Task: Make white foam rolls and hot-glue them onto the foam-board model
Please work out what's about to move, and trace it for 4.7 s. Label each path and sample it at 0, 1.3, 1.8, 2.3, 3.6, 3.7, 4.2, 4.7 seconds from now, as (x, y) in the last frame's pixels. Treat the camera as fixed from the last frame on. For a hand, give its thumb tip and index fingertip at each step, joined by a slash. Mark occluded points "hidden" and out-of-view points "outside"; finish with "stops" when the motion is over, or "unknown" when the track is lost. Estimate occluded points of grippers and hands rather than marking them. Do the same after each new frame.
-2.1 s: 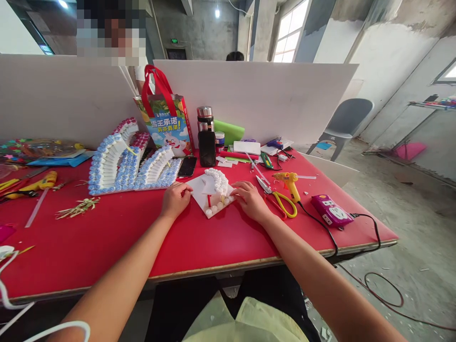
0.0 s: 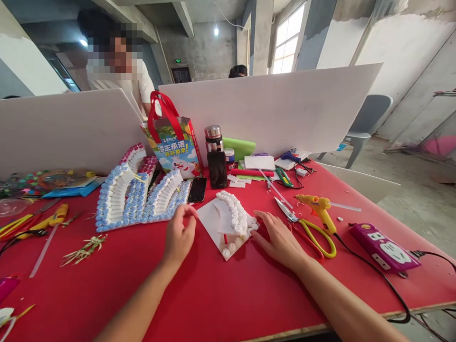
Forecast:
foam-board model with white rolls: (227, 223) (219, 221) (225, 226) (231, 225) (234, 224) (235, 225) (236, 234) (237, 231)
left hand: (191, 218)/(195, 215) (193, 227)/(198, 222) (196, 226)/(198, 221) (209, 247)/(211, 235) (222, 262)/(223, 248) (224, 268)/(227, 252) (239, 289)/(250, 268) (226, 262)/(233, 252)
right hand: (255, 231)/(254, 214) (252, 238)/(247, 222) (254, 236)/(251, 219) (246, 252)/(247, 219) (251, 253)/(251, 220) (253, 244)/(252, 219) (268, 216)/(254, 212) (284, 214)/(269, 209)

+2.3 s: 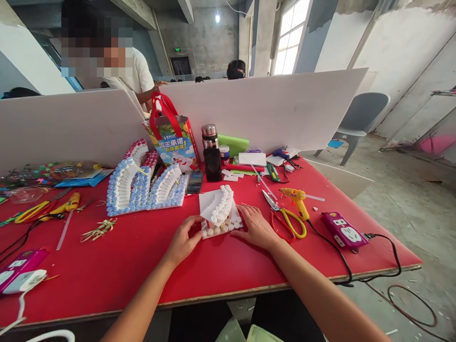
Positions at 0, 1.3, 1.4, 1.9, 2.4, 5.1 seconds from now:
foam-board model with white rolls: (220, 211) (222, 210) (222, 211) (222, 218) (224, 216) (208, 208)
left hand: (202, 229)/(204, 220) (212, 240)/(214, 230) (214, 244)/(216, 233) (224, 259)/(233, 244) (215, 240)/(221, 233) unknown
right hand: (232, 233)/(235, 208) (236, 234)/(238, 208) (238, 227)/(239, 207) (251, 205)/(241, 202) (263, 203)/(253, 199) (251, 216)/(248, 213)

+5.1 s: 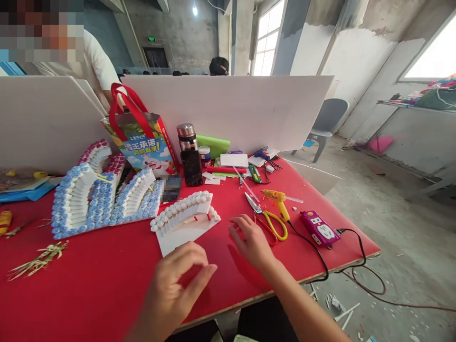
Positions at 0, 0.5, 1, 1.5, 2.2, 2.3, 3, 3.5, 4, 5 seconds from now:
foam-board model with white rolls: (185, 221) (184, 218) (178, 218) (178, 222) (181, 225) (181, 226) (179, 228) (184, 230) (188, 241) (188, 242)
scissors with red and yellow handles: (264, 217) (258, 213) (238, 207) stops
right hand: (233, 226)/(231, 222) (266, 228)/(265, 220) (243, 219)/(244, 211) (240, 214)/(242, 207) stops

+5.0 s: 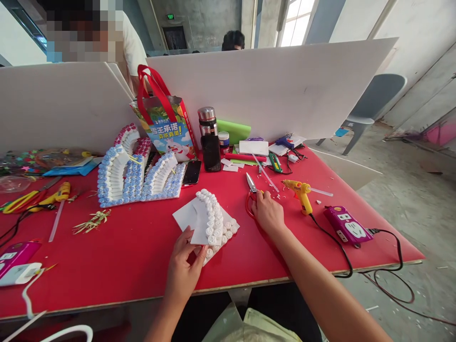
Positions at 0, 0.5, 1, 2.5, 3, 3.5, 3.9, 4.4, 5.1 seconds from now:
foam-board model with white rolls: (207, 221) (216, 213) (214, 214) (215, 213) (214, 214) (214, 214) (214, 214) (211, 209) (209, 209)
left hand: (205, 247)/(206, 242) (200, 227)/(197, 211) (200, 238)/(195, 220) unknown
right hand: (256, 202)/(259, 197) (257, 201)/(260, 197) (256, 201)/(259, 195) (234, 243)/(227, 239) (239, 235)/(233, 232) (246, 226)/(246, 233) (246, 221)/(246, 227) (248, 218)/(247, 222) (249, 220)/(246, 221)

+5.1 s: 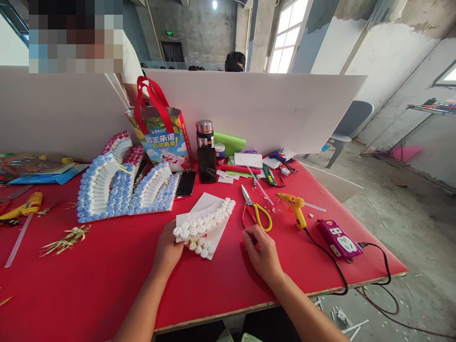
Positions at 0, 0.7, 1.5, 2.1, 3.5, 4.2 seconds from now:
left hand: (183, 231)/(189, 222) (181, 232)/(186, 224) (180, 233)/(182, 220) (179, 232)/(182, 220) stops
right hand: (247, 236)/(244, 237) (247, 237)/(244, 238) (246, 237)/(244, 239) (246, 238)/(244, 239) (245, 205)/(241, 202) (238, 163)/(238, 160)

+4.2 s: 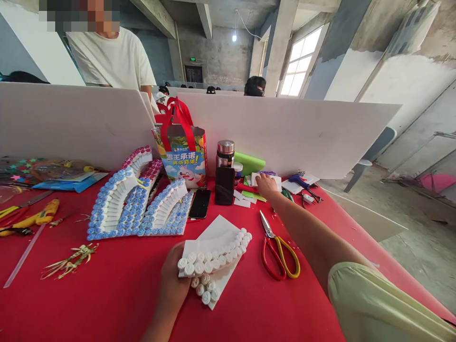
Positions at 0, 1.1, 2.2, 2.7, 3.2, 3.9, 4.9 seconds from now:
foam-board model with white rolls: (215, 257) (214, 259) (215, 255) (204, 251) (198, 249) (204, 262) (204, 262)
white rectangular foam sheets: (265, 181) (262, 180) (262, 167) (275, 238) (288, 263) (253, 306) (263, 288)
left hand: (191, 262)/(194, 248) (192, 260)/(193, 248) (192, 261)/(196, 249) (181, 263)/(182, 249) (163, 254)/(161, 235) (244, 300)/(240, 282) (257, 281)/(252, 265)
right hand: (258, 184)/(257, 181) (257, 186)/(260, 182) (272, 156)/(272, 163) (278, 233)/(276, 231) (299, 266)/(293, 251) (271, 338)/(257, 295) (279, 285)/(274, 276)

